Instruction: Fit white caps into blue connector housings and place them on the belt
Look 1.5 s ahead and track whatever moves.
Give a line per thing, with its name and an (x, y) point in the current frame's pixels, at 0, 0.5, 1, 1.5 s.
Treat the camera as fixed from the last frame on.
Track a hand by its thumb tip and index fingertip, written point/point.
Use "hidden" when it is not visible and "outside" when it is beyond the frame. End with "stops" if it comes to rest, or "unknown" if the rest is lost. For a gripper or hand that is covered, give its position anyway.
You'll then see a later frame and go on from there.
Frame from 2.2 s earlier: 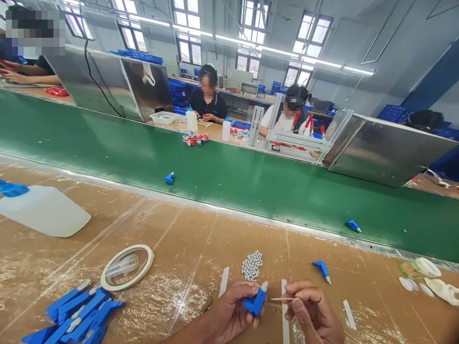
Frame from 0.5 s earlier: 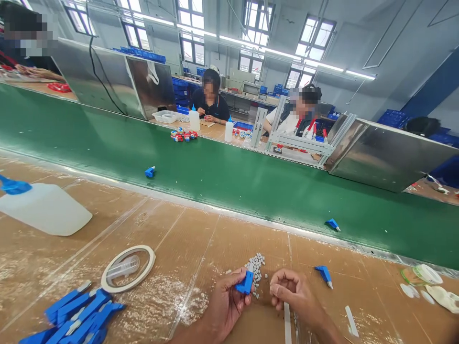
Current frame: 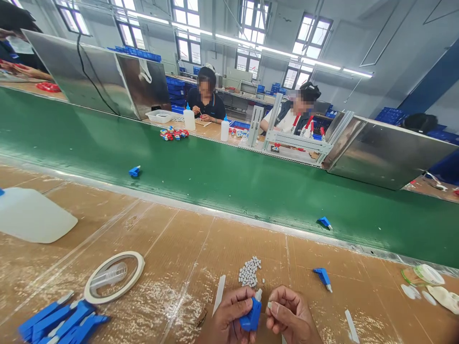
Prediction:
blue connector housing with white tip: (252, 314) (253, 315) (252, 313) (244, 291)
left hand: (253, 299)/(254, 308) (255, 300)/(256, 309) (255, 296)/(256, 306) (246, 279)/(245, 290)
right hand: (271, 305)/(268, 309) (265, 307)/(261, 314) (270, 303)/(266, 311) (290, 283)/(282, 287)

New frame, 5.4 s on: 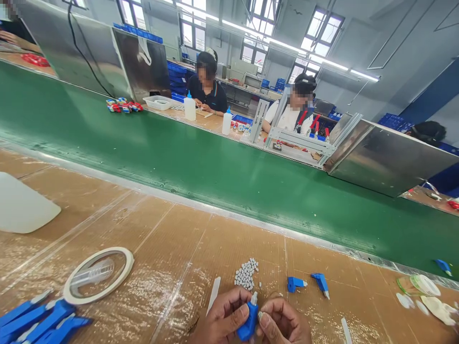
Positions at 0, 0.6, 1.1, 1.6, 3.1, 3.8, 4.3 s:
blue connector housing with white tip: (249, 320) (249, 317) (253, 326) (237, 335) (160, 187) stops
blue connector housing with white tip: (296, 284) (296, 284) (296, 284) (296, 284) (282, 282) (245, 302) (243, 310)
left hand: (250, 306)/(255, 313) (249, 310)/(254, 314) (250, 315)/(254, 321) (250, 323)/(253, 329) (285, 284)/(282, 284) (252, 292)/(248, 296) (251, 299)/(242, 306)

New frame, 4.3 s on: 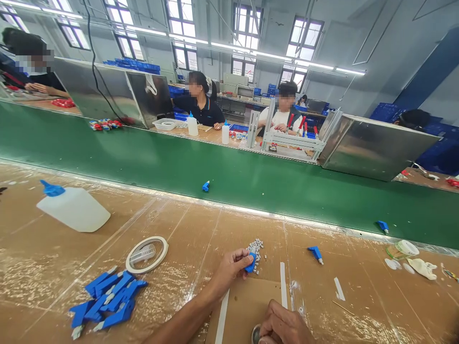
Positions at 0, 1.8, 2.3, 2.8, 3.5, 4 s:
blue connector housing with white tip: (251, 262) (259, 285) (258, 286) (244, 264) (244, 261) (247, 266)
left hand: (256, 256)/(251, 266) (261, 277)/(258, 285) (260, 278)/(257, 285) (246, 258)/(246, 259) (246, 254)/(245, 258) (249, 259)/(246, 264)

